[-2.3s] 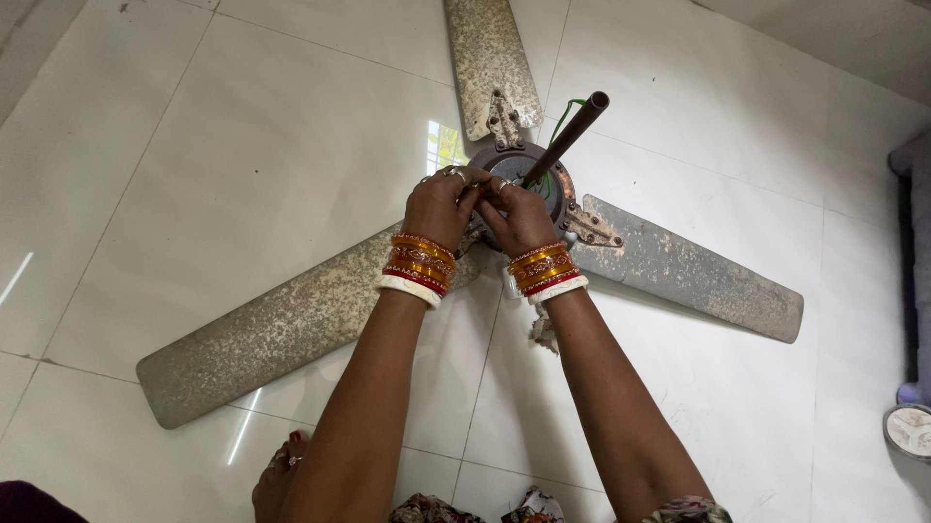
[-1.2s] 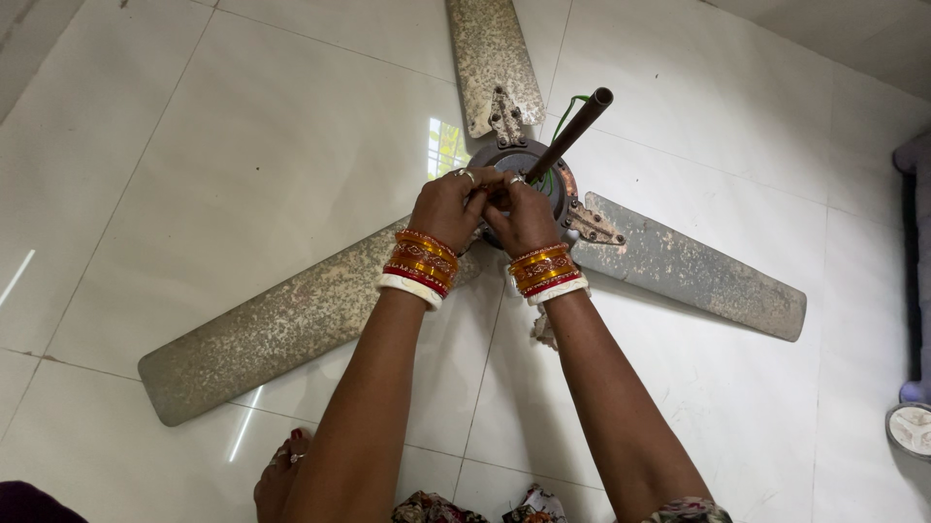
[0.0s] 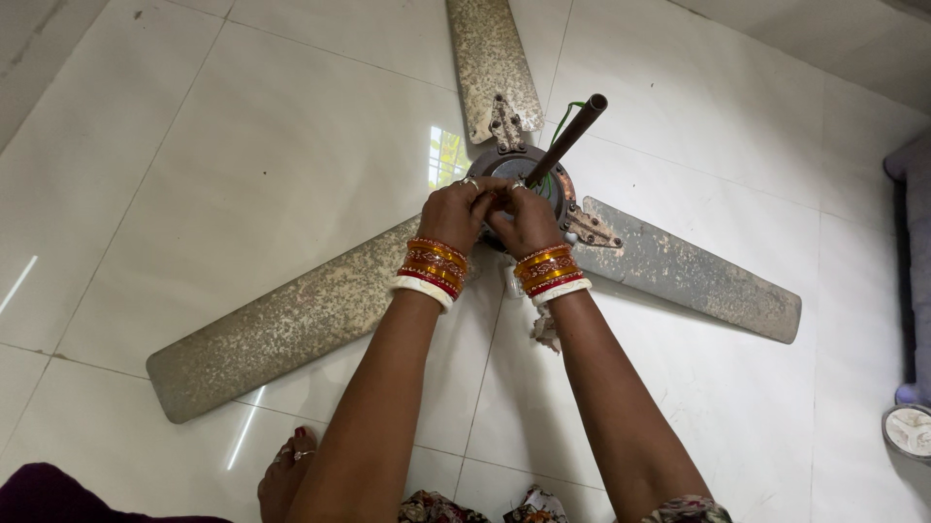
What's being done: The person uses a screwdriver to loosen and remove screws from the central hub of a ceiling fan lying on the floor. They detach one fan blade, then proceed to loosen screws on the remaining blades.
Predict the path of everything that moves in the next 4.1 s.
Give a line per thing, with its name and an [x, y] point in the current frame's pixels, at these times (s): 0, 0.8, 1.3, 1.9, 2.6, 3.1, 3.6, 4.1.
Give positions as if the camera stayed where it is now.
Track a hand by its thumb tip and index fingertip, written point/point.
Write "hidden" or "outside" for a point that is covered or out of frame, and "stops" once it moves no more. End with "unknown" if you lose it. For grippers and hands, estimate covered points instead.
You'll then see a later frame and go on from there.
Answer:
left hand: [489, 197]/[501, 182] [492, 192]/[490, 184] [484, 191]/[485, 171] [496, 194]/[479, 189] [484, 193]/[480, 185] [485, 191]/[490, 176] [495, 200]/[482, 181] [495, 199]/[480, 184]
right hand: [491, 212]/[492, 193] [489, 213]/[486, 193] [487, 205]/[487, 190] [488, 214]/[481, 190] [484, 209]/[478, 190] [487, 205]/[487, 160] stops

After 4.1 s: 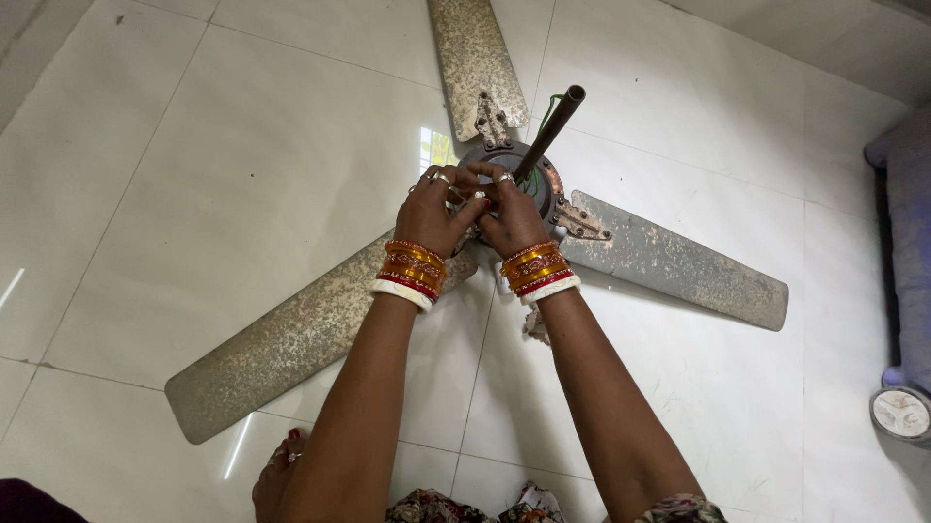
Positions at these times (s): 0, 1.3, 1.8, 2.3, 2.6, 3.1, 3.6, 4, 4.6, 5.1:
left hand: [482, 199]/[466, 183] [473, 198]/[480, 181] [477, 200]/[475, 182] [451, 176]/[451, 172] [448, 223]/[444, 212] [466, 257]/[461, 226] [460, 262]/[458, 231] [459, 252]/[462, 247] [462, 258]/[460, 253] [454, 257]/[459, 234]
right hand: [473, 209]/[469, 164] [481, 206]/[482, 158] [480, 213]/[476, 187] [482, 204]/[483, 179] [485, 224]/[484, 217] [477, 229]/[483, 224] [477, 229]/[491, 224] [475, 230]/[490, 227] [475, 226]/[479, 217] [475, 227]/[476, 215]

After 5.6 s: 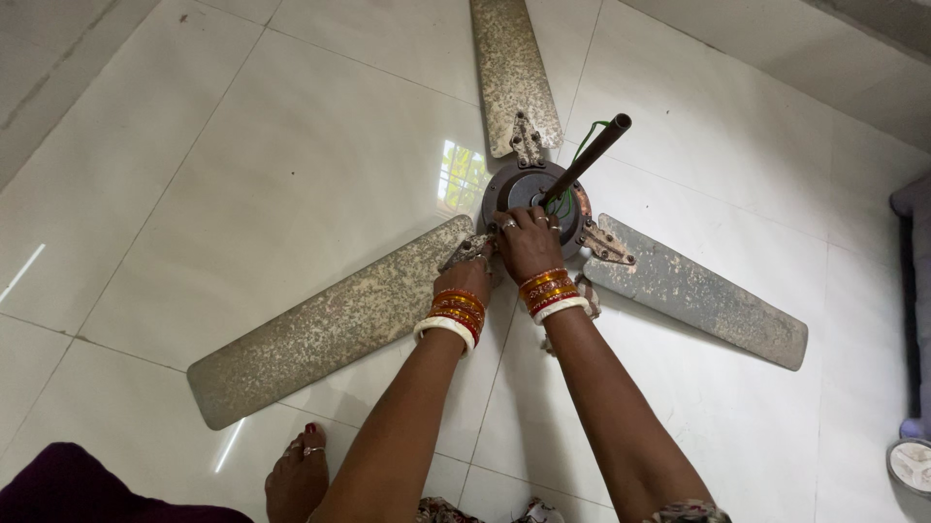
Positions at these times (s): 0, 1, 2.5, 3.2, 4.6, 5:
left hand: [481, 275]/[485, 252] [480, 275]/[483, 272] [487, 280]/[485, 260] [488, 278]/[486, 249] [499, 265]/[514, 235] [495, 272]/[514, 239]
right hand: [497, 234]/[495, 214] [500, 231]/[497, 221] [497, 233]/[497, 229] [506, 310]/[506, 302] [583, 255]/[587, 252] [585, 253]/[591, 256]

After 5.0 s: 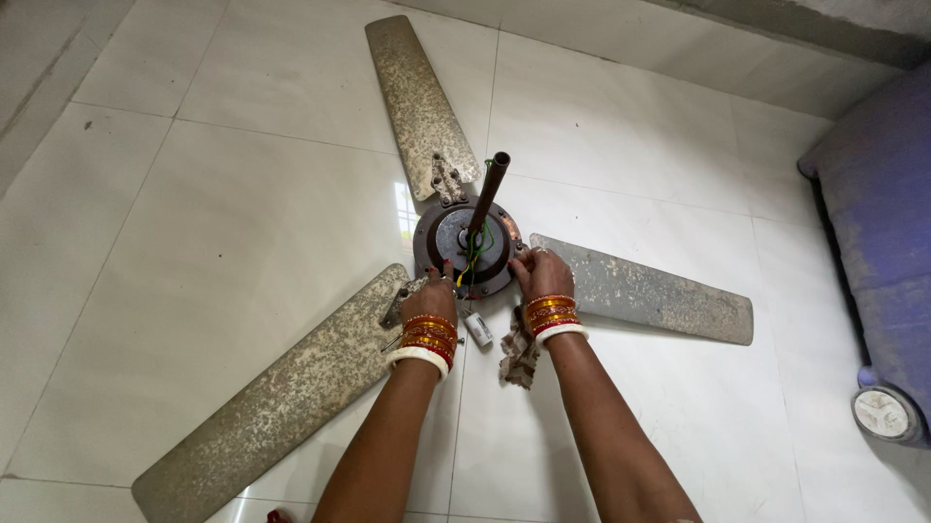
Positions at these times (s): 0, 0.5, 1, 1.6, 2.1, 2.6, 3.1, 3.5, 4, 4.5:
small dark screw: hidden hidden hidden hidden hidden hidden hidden [519, 262] [497, 315] [491, 327]
right hand: [516, 266]/[523, 267] [513, 266]/[521, 267] [521, 262]/[520, 256] [516, 268]/[526, 270] [518, 266]/[521, 257] [516, 269]/[513, 257] [512, 267]/[519, 254] [520, 269]/[521, 262] [497, 315]/[497, 314] [521, 271]/[523, 269]

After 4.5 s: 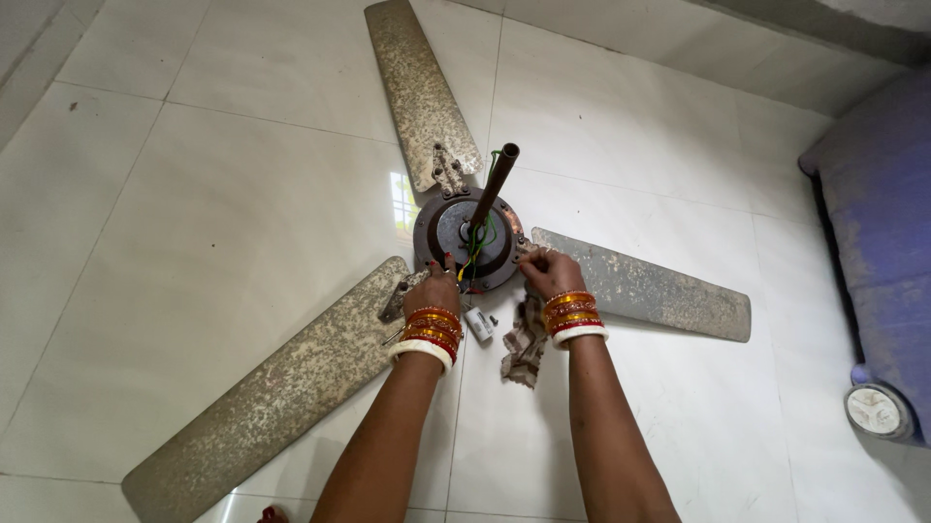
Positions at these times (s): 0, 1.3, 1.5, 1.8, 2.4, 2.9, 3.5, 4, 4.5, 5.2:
right hand: [520, 266]/[522, 263] [519, 244]/[526, 244] [518, 243]/[514, 236] [521, 242]/[525, 241] [520, 245]/[513, 235] [519, 245]/[513, 235] [515, 240]/[524, 235] [519, 243]/[521, 231] [525, 239]/[521, 233] [503, 313]/[502, 310]

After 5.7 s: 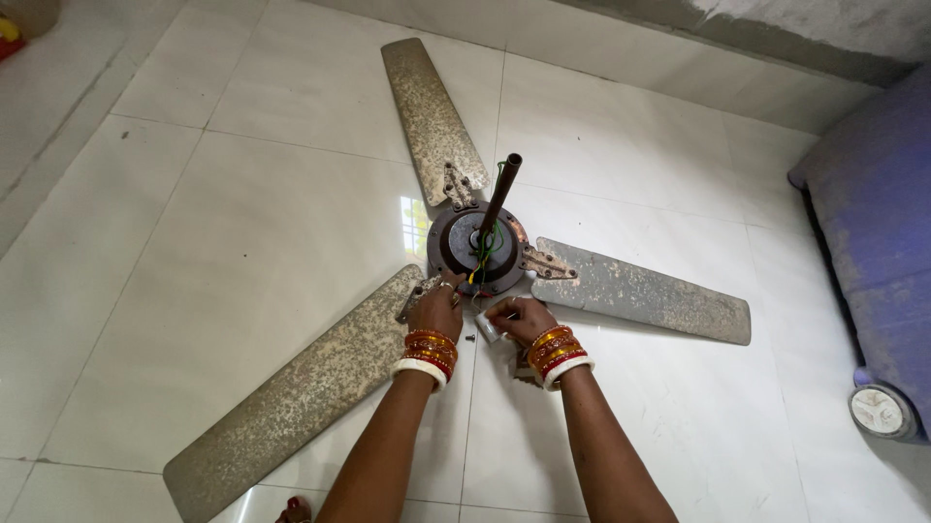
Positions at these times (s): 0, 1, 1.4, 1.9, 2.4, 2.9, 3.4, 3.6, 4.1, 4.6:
speckled fan blade with metal bracket: [314, 386] [319, 381] [308, 381] [355, 343] [404, 290] [441, 281] [470, 276] [455, 279] [393, 334] [437, 366]
left hand: [458, 302]/[462, 277] [412, 308]/[386, 271] [401, 295]/[386, 278] [407, 250]/[388, 226] [348, 149]/[340, 131] [329, 260]/[308, 271] [359, 274]/[356, 280] [344, 282]/[340, 301] [289, 309]/[281, 328] [351, 332]/[334, 346]
right hand: [493, 322]/[487, 313] [587, 364]/[595, 369] [592, 357]/[598, 348] [591, 359]/[592, 326] [524, 314]/[522, 303] [547, 300]/[570, 285] [596, 285]/[618, 277] [591, 292]/[608, 279] [543, 376]/[552, 391] [579, 348]/[591, 339]

